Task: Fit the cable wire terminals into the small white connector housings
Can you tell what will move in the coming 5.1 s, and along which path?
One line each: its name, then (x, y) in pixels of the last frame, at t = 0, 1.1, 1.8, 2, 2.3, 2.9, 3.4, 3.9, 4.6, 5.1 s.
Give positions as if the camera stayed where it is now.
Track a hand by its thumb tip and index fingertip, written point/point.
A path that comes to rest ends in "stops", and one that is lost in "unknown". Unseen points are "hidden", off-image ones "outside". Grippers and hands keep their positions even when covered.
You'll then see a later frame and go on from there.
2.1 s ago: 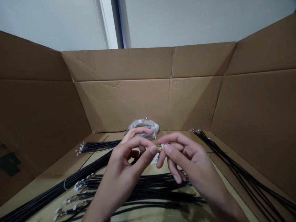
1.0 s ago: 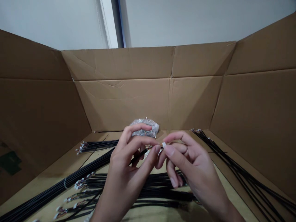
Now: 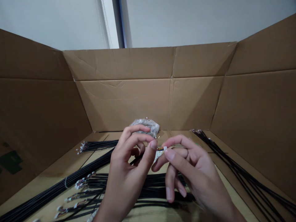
black cable with colored wires: (135, 160) (144, 153) (145, 153) (145, 153) (145, 153) (146, 154) (145, 157) (145, 155) (146, 153) (136, 164)
left hand: (154, 142)/(158, 149) (155, 149)/(160, 155) (153, 149)/(160, 156) (154, 149)/(161, 154) (154, 149)/(162, 151) (154, 147)/(161, 151) (154, 147)/(160, 150) (152, 148)/(161, 149) (154, 147)/(162, 147) (157, 148)/(163, 155)
right hand: (163, 143)/(161, 150) (166, 141)/(166, 150) (166, 142)/(167, 149) (166, 144)/(167, 151) (166, 144)/(166, 151) (166, 143)/(167, 150) (165, 143)/(165, 151) (166, 146)/(165, 148) (166, 146)/(166, 148) (168, 145)/(162, 143)

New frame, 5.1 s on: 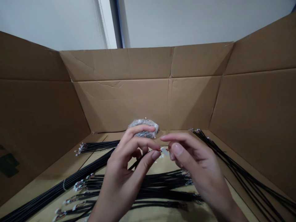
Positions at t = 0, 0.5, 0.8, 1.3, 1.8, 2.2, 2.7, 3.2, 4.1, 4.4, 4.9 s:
black cable with colored wires: (135, 165) (138, 162) (138, 158) (142, 163) (145, 168) (146, 168) (141, 163) (136, 163) (106, 201) stops
small white connector housing: (165, 150) (163, 147) (165, 142) (168, 142) (175, 139) (178, 139) (173, 136) (170, 134) (169, 135) (169, 135) (171, 138)
left hand: (156, 148)/(162, 155) (159, 146)/(161, 153) (154, 145)/(160, 151) (155, 147)/(162, 152) (163, 151)/(159, 138) (160, 152)/(164, 148) (155, 147)/(160, 144) (151, 145)/(155, 146) (150, 146)/(164, 139) (151, 146)/(168, 141) (161, 148)/(167, 150)
right hand: (166, 144)/(160, 143) (164, 144)/(164, 154) (166, 139)/(167, 151) (169, 140)/(171, 154) (177, 137)/(181, 150) (190, 129)/(180, 140) (182, 142)/(174, 138) (179, 139)/(173, 137) (172, 143)/(170, 146) (173, 140)/(170, 146) (174, 140)/(169, 139)

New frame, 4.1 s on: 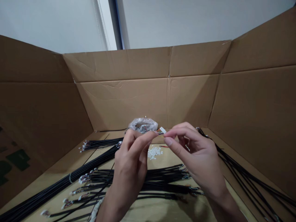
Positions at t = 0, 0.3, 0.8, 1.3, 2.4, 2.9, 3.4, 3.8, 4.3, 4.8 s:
black cable with colored wires: (106, 184) (105, 186) (106, 186) (142, 155) (140, 154) (140, 152) (141, 149) (142, 149) (140, 153) (141, 152)
small white connector housing: (163, 130) (163, 130) (164, 133) (167, 138) (164, 140) (163, 141) (162, 143) (161, 143) (161, 143) (163, 136)
left hand: (146, 141)/(158, 134) (147, 140)/(161, 135) (155, 142)/(160, 144) (156, 147)/(160, 150) (154, 145)/(159, 150) (154, 143)/(158, 147) (152, 144)/(157, 145) (153, 145)/(158, 146) (155, 144)/(159, 142) (155, 140)/(157, 140)
right hand: (165, 137)/(163, 139) (166, 135)/(163, 140) (167, 135)/(163, 134) (165, 137)/(168, 143) (162, 139)/(164, 146) (162, 138)/(162, 145) (160, 140)/(161, 149) (159, 140)/(161, 149) (163, 143)/(160, 146) (164, 136)/(163, 139)

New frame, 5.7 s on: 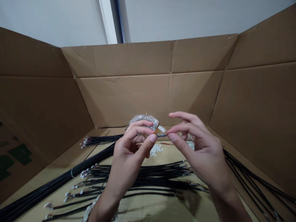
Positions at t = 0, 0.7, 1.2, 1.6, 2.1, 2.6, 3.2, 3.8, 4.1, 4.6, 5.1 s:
black cable with colored wires: (140, 144) (141, 149) (142, 150) (140, 150) (144, 152) (143, 153) (141, 153) (141, 151) (140, 151) (141, 152) (143, 157)
small white connector housing: (162, 129) (164, 130) (163, 129) (163, 132) (171, 139) (171, 145) (168, 144) (166, 144) (166, 144) (166, 145) (166, 147)
left hand: (157, 133)/(157, 138) (159, 138)/(163, 141) (159, 138)/(160, 142) (156, 138)/(157, 144) (164, 146)/(167, 153) (159, 148)/(165, 152) (158, 148)/(163, 151) (153, 147)/(162, 148) (152, 147)/(162, 150) (154, 147)/(163, 149) (153, 146)/(164, 144)
right hand: (168, 133)/(167, 137) (167, 137)/(166, 142) (166, 138)/(166, 143) (170, 138)/(169, 137) (168, 136)/(172, 147) (166, 140)/(177, 155) (165, 141)/(169, 154) (165, 140)/(167, 152) (162, 140)/(165, 151) (163, 143)/(167, 156) (164, 146)/(166, 156)

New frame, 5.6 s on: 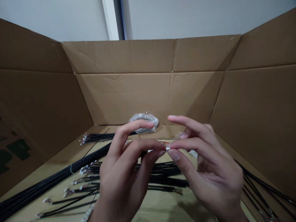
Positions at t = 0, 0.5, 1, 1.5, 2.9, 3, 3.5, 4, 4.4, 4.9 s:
black cable with colored wires: (144, 154) (141, 153) (140, 157) (140, 157) (139, 154) (138, 153) (138, 150) (138, 149) (141, 150) (150, 139)
small white connector housing: (168, 149) (167, 144) (166, 145) (168, 143) (170, 133) (168, 131) (165, 129) (165, 127) (168, 129) (169, 130)
left hand: (150, 146)/(162, 151) (156, 143)/(162, 148) (157, 145)/(163, 153) (158, 142)/(164, 149) (152, 138)/(162, 141) (152, 138)/(162, 140) (148, 136)/(158, 138) (150, 134)/(158, 134) (155, 136)/(161, 138) (158, 136)/(163, 141)
right hand: (170, 148)/(168, 153) (168, 142)/(168, 149) (170, 144)/(168, 152) (169, 141)/(170, 150) (175, 136)/(175, 139) (175, 137)/(174, 137) (175, 139)/(170, 135) (174, 141)/(167, 135) (167, 136)/(167, 130) (160, 136)/(161, 136)

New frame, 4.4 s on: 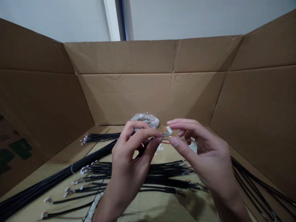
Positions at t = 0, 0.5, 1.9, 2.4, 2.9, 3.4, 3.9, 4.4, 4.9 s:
black cable with colored wires: (142, 150) (152, 139) (138, 141) (142, 148) (142, 146) (140, 147) (139, 148) stops
small white connector housing: (169, 129) (170, 131) (167, 132) (169, 134) (168, 139) (167, 140) (166, 141) stops
left hand: (156, 136)/(162, 139) (160, 137)/(164, 141) (157, 136)/(160, 139) (161, 141)/(166, 144) (158, 142)/(163, 146) (157, 142)/(161, 147) (159, 141)/(160, 148) (159, 142)/(160, 149) (159, 140)/(163, 147)
right hand: (168, 136)/(168, 130) (161, 136)/(162, 136) (168, 132)/(165, 131) (165, 132)/(163, 136) (162, 136)/(155, 132) (162, 136)/(157, 132) (162, 138)/(159, 135) (163, 139)/(164, 142) (161, 137)/(162, 141)

